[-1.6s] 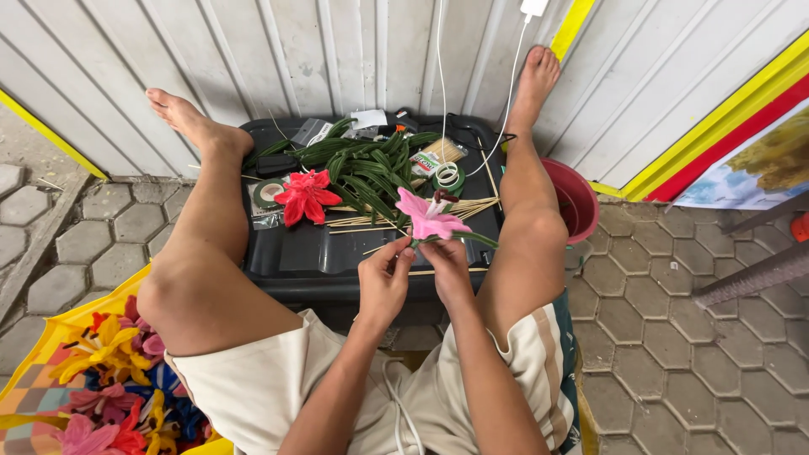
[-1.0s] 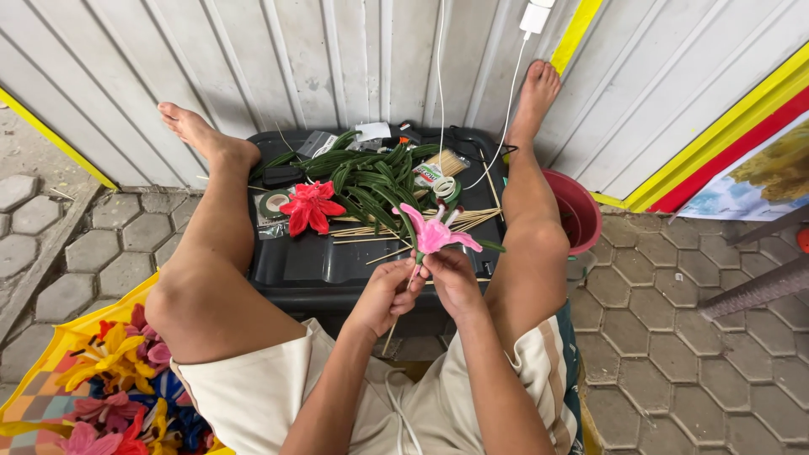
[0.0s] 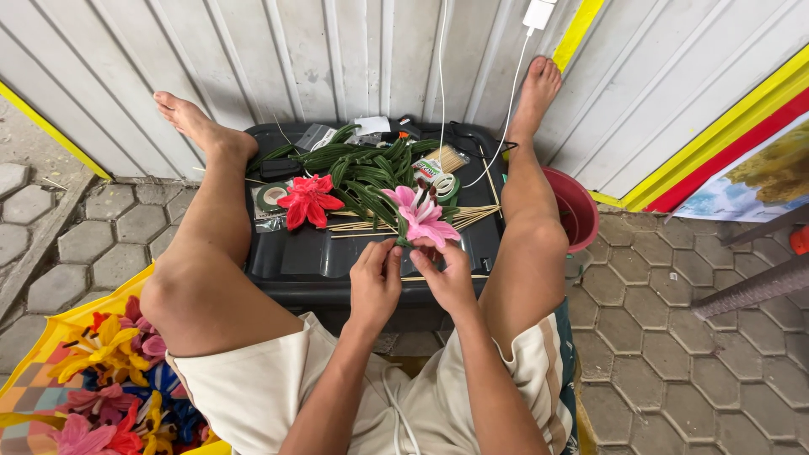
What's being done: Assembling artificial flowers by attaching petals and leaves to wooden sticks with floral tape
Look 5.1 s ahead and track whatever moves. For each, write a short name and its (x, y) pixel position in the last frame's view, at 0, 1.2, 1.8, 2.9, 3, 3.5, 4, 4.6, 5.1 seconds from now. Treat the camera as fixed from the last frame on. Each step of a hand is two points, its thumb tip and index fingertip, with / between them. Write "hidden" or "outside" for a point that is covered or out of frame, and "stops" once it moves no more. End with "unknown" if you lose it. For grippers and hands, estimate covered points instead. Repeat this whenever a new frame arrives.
pink artificial lily on a wooden stick: (421, 221) (427, 233) (428, 224) (436, 229) (430, 230) (395, 231) (395, 231) (389, 221) (392, 221)
left hand: (395, 247)/(399, 242) (414, 256)/(420, 272) (403, 251)/(414, 259) (411, 260)/(413, 279) (412, 256)/(409, 274) (402, 250)/(406, 251) (390, 249)/(400, 252) (393, 243)/(391, 246) (395, 243)/(392, 249)
right hand: (410, 253)/(412, 245) (415, 258)/(412, 259) (415, 247)/(418, 245) (417, 260)/(408, 256) (415, 257)/(413, 254) (399, 266)/(405, 259) (396, 264)/(396, 257) (402, 265)/(400, 258) (408, 260)/(406, 257)

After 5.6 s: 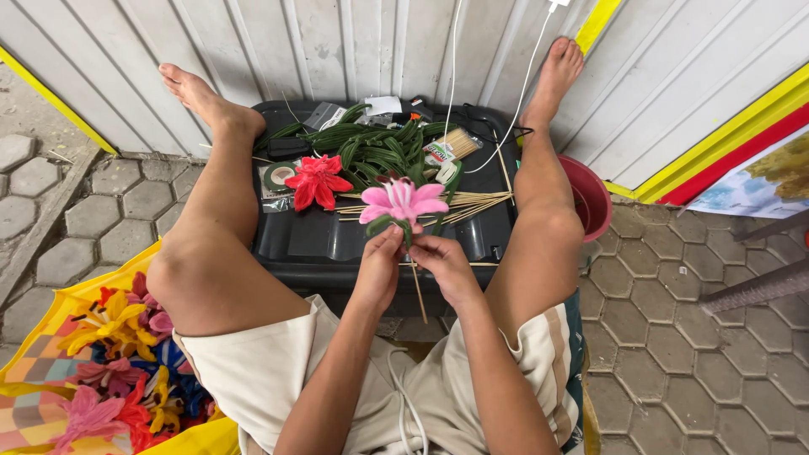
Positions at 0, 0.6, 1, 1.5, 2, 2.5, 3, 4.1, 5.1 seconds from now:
pink artificial lily on a wooden stick: (404, 210) (411, 209) (430, 212) (465, 201) (459, 197) (451, 193) (465, 200) (454, 197) (425, 187)
left hand: (402, 225)/(412, 236) (402, 232)/(411, 232) (407, 234)/(419, 232) (427, 246)/(425, 245) (411, 239)/(416, 245) (405, 235)/(412, 241) (426, 247)/(435, 260) (414, 241)/(423, 252) (402, 230)/(401, 235)
right hand: (408, 249)/(405, 244) (407, 251)/(406, 248) (404, 249)/(406, 242) (429, 232)/(435, 229) (444, 228)/(443, 219) (423, 238)/(423, 233) (434, 244)/(426, 239) (424, 236)/(421, 238) (409, 235)/(410, 235)

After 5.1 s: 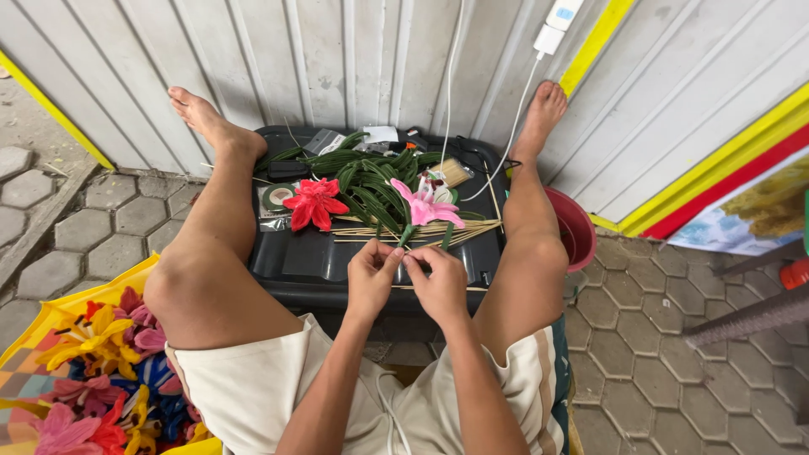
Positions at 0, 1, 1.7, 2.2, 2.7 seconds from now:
pink artificial lily on a wooden stick: (422, 212) (402, 185) outside hidden hidden
left hand: (399, 252)/(398, 257) (396, 243)/(409, 234) (484, 33)/(492, 30) outside unknown
right hand: (406, 257)/(407, 258) (384, 295)/(389, 295) (437, 219)/(433, 224) (544, 93)/(547, 91) (541, 100)/(548, 93)

